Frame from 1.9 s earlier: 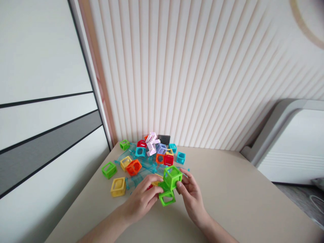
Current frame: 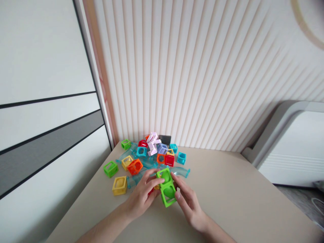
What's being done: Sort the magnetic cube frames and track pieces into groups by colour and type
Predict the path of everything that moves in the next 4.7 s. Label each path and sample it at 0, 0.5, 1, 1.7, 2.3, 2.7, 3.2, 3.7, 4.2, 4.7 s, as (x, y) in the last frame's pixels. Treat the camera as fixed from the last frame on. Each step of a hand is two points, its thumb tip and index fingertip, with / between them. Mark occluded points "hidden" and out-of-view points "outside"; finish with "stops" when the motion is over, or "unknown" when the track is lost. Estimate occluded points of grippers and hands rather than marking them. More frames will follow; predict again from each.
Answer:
green magnetic cube frame: (165, 178) (163, 180) (160, 179) (160, 181) (160, 183) (160, 183) (163, 177) (165, 176) (171, 173) (162, 190)
green magnetic cube frame: (169, 194) (170, 195) (169, 193) (171, 193) (171, 194) (171, 194) (169, 192) (163, 193) (165, 188) (171, 183)
left hand: (155, 187)/(163, 181) (155, 188)/(160, 186) (157, 190)/(157, 186) (160, 191)/(159, 188) (156, 190)/(158, 192) (154, 190)/(158, 192) (155, 185)/(158, 184) (153, 183)/(155, 173) (161, 198)/(164, 174) (157, 194)/(161, 176)
right hand: (177, 194)/(173, 175) (171, 212)/(171, 177) (170, 214)/(168, 177) (171, 204)/(168, 179) (170, 203)/(172, 174) (169, 200)/(173, 175) (171, 202)/(173, 178) (171, 201)/(170, 178) (171, 199)/(174, 177) (169, 202)/(161, 198)

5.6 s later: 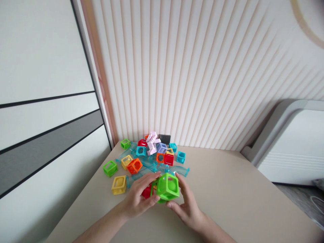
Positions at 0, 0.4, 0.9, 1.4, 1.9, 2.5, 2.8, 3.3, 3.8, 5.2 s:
green magnetic cube frame: (159, 190) (160, 186) (173, 172) (178, 168) (177, 168) (180, 164) (184, 160) (186, 161) (179, 154) (167, 164)
green magnetic cube frame: (169, 186) (172, 187) (185, 168) (188, 163) (187, 164) (190, 161) (193, 158) (189, 166) (181, 170) (180, 174)
green magnetic cube frame: (110, 168) (110, 168) (111, 165) (113, 166) (110, 164) (176, 165) (189, 168) (186, 175) (179, 166) (161, 175)
left hand: (158, 197)/(160, 174) (152, 192)/(157, 172) (117, 163)/(115, 156) (112, 170)/(112, 161) (111, 164)/(109, 157) (176, 161)/(179, 157) (189, 164)/(192, 161) (186, 172)/(188, 167) (181, 164)/(181, 158) (160, 170)/(163, 160)
right hand: (170, 204)/(177, 176) (169, 198)/(172, 178) (183, 176)/(181, 168) (188, 169)/(183, 166) (187, 169)/(183, 165) (190, 166)/(187, 163) (192, 166)/(192, 160) (187, 170)/(186, 160) (188, 173)/(182, 161) (185, 172)/(179, 166)

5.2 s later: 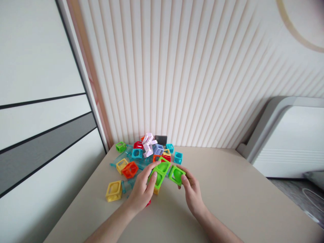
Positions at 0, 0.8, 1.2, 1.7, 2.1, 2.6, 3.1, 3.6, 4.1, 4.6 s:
green magnetic cube frame: (164, 166) (162, 166) (158, 163) (156, 160) (158, 161) (157, 161) (157, 161) (159, 163) (162, 167) (160, 163)
left hand: (156, 173)/(160, 163) (155, 172)/(160, 162) (152, 169)/(158, 162) (156, 173)/(157, 159) (162, 181)/(159, 162) (162, 181)/(159, 163) (162, 181)/(159, 164) (164, 185)/(161, 167) (166, 194)/(164, 173) (163, 186)/(162, 170)
right hand: (182, 173)/(176, 167) (185, 171)/(176, 170) (179, 175)/(180, 164) (179, 178)/(178, 164) (180, 175)/(174, 170) (179, 175)/(174, 166) (176, 178)/(178, 165) (172, 180)/(172, 175) (173, 179)/(170, 169) (177, 179)/(173, 168)

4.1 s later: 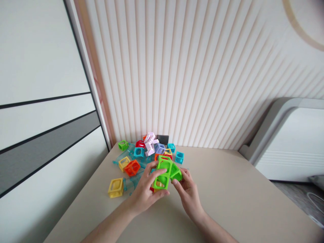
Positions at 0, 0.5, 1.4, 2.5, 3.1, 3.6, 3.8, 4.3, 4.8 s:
green magnetic cube frame: (164, 165) (162, 161) (159, 159) (162, 162) (163, 164) (166, 160) (170, 159) (179, 164) (177, 169)
green magnetic cube frame: (176, 173) (173, 172) (172, 173) (173, 180) (175, 185) (173, 180) (173, 181) (171, 183) (166, 188)
green magnetic cube frame: (161, 181) (160, 177) (159, 173) (160, 178) (160, 180) (160, 173) (163, 170) (168, 166) (163, 170)
left hand: (168, 192)/(166, 171) (165, 185)/(164, 169) (161, 180)/(162, 166) (165, 188)/(161, 168) (165, 191)/(163, 170) (163, 184)/(158, 159) (163, 181)/(159, 159) (159, 180)/(159, 162) (162, 180)/(162, 160)
right hand: (175, 178)/(172, 168) (179, 178)/(174, 167) (172, 182)/(170, 171) (171, 189)/(174, 173) (172, 189)/(173, 179) (172, 189)/(174, 173) (171, 192)/(174, 177) (171, 192)/(172, 185) (173, 191)/(169, 190)

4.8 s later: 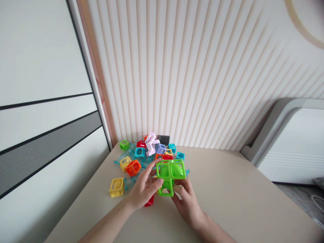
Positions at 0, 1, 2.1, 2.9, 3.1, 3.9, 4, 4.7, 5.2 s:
green magnetic cube frame: (178, 169) (183, 176) (186, 170) (184, 172) (185, 172) (184, 173) (183, 172) (186, 168) (188, 167)
green magnetic cube frame: (166, 188) (168, 189) (172, 182) (171, 185) (171, 185) (171, 186) (171, 185) (174, 182) (176, 182)
green magnetic cube frame: (164, 169) (169, 174) (174, 168) (171, 171) (172, 171) (171, 171) (170, 171) (174, 167) (176, 166)
green magnetic cube frame: (124, 145) (124, 145) (124, 145) (124, 145) (123, 144) (126, 141) (127, 140) (145, 142) (178, 193)
left hand: (162, 180)/(162, 160) (165, 185)/(165, 164) (158, 174)/(164, 168) (124, 146)/(124, 142) (122, 145)/(122, 143) (126, 144)/(125, 139) (127, 144)/(125, 139) (146, 142)/(142, 135) (181, 198)/(180, 180)
right hand: (174, 191)/(169, 190) (176, 184)/(183, 166) (179, 176)/(183, 162) (177, 178)/(184, 163) (177, 178)/(184, 163) (176, 179)/(183, 164) (176, 179)/(183, 163) (181, 173)/(187, 160) (184, 173)/(189, 160)

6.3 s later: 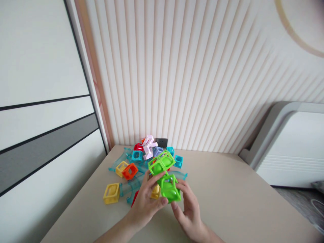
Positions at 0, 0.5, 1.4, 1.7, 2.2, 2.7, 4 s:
green magnetic cube frame: (167, 160) (165, 160) (171, 164) (171, 166) (171, 167) (165, 163) (168, 164)
green magnetic cube frame: (164, 179) (160, 180) (162, 183) (160, 183) (159, 185) (155, 181) (157, 181)
green magnetic cube frame: (171, 189) (180, 175) (175, 180) (174, 181) (173, 184) (172, 184) (171, 180)
left hand: (165, 198)/(165, 174) (159, 181)/(161, 173) (158, 184)/(155, 165) (157, 181)/(152, 163) (155, 180)/(153, 164) (150, 175)/(148, 162) (151, 178)/(149, 163)
right hand: (174, 202)/(175, 186) (184, 183)/(182, 174) (180, 185)/(178, 173) (178, 186)/(180, 167) (176, 189)/(180, 168) (173, 192)/(175, 175) (178, 197)/(174, 181)

